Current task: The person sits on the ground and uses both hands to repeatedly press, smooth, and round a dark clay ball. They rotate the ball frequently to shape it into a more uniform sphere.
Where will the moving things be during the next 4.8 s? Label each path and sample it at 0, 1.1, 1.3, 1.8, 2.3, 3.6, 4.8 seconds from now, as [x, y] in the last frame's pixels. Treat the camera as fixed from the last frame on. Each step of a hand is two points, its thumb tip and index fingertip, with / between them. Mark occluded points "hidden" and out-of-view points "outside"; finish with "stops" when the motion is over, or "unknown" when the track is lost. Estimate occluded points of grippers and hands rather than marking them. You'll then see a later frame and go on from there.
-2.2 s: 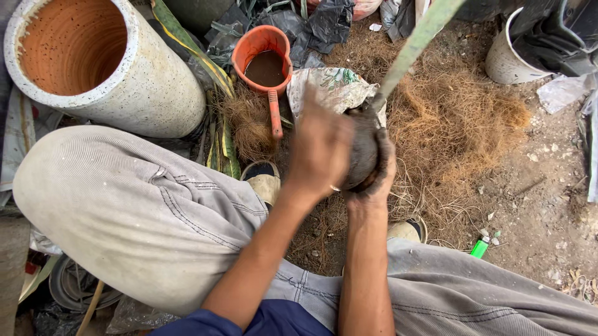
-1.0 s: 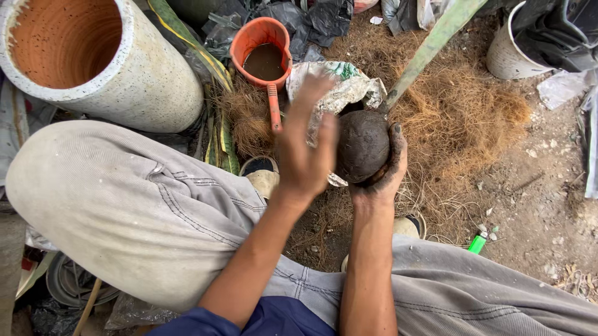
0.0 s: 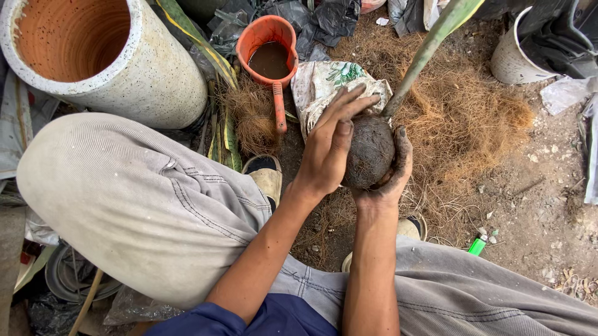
left hand: [342, 127]/[371, 102] [301, 119]/[348, 89] [286, 116]/[332, 83] [296, 126]/[342, 91] [328, 121]/[372, 110] [310, 114]/[343, 83] [308, 113]/[332, 74]
right hand: [407, 136]/[377, 119] [397, 132]/[366, 117] [412, 134]/[382, 118] [415, 136]/[392, 121] [436, 142]/[396, 122] [399, 135]/[374, 122] [415, 136]/[397, 125]

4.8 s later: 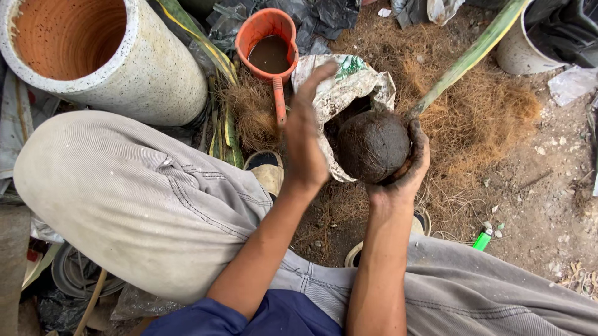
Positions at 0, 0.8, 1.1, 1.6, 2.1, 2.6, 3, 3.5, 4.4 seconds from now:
dark clay ball with snake plant leaf: [373, 146] [388, 150] [375, 149] [365, 150] [366, 151] [381, 149] [364, 136] [343, 118] [335, 113]
left hand: [309, 113]/[332, 74] [278, 85]/[334, 66] [265, 88]/[322, 64] [278, 95]/[333, 75] [358, 119]/[374, 113] [360, 121]/[372, 109] [345, 113]/[353, 107] [304, 102]/[332, 94] [296, 98]/[321, 88]
right hand: [417, 135]/[399, 124] [440, 135]/[410, 115] [422, 129]/[398, 115] [407, 127]/[392, 116] [402, 126]/[386, 117] [422, 126]/[404, 118] [398, 117]/[402, 101] [381, 131]/[382, 127] [350, 149]/[362, 144]

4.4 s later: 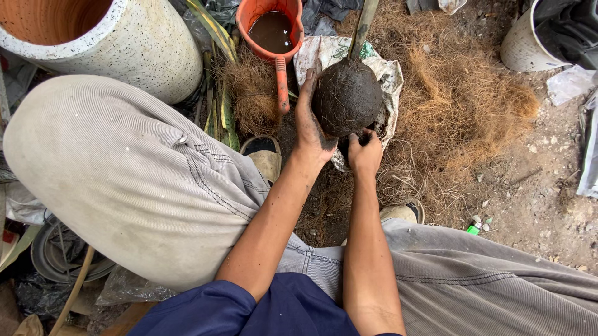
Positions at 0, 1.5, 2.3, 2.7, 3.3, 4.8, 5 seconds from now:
right hand: [352, 136]/[364, 132] [347, 138]/[348, 137] [344, 138]/[359, 133] [349, 137]/[360, 131] [351, 135]/[349, 131] [402, 89]/[407, 113] [420, 89]/[420, 103]

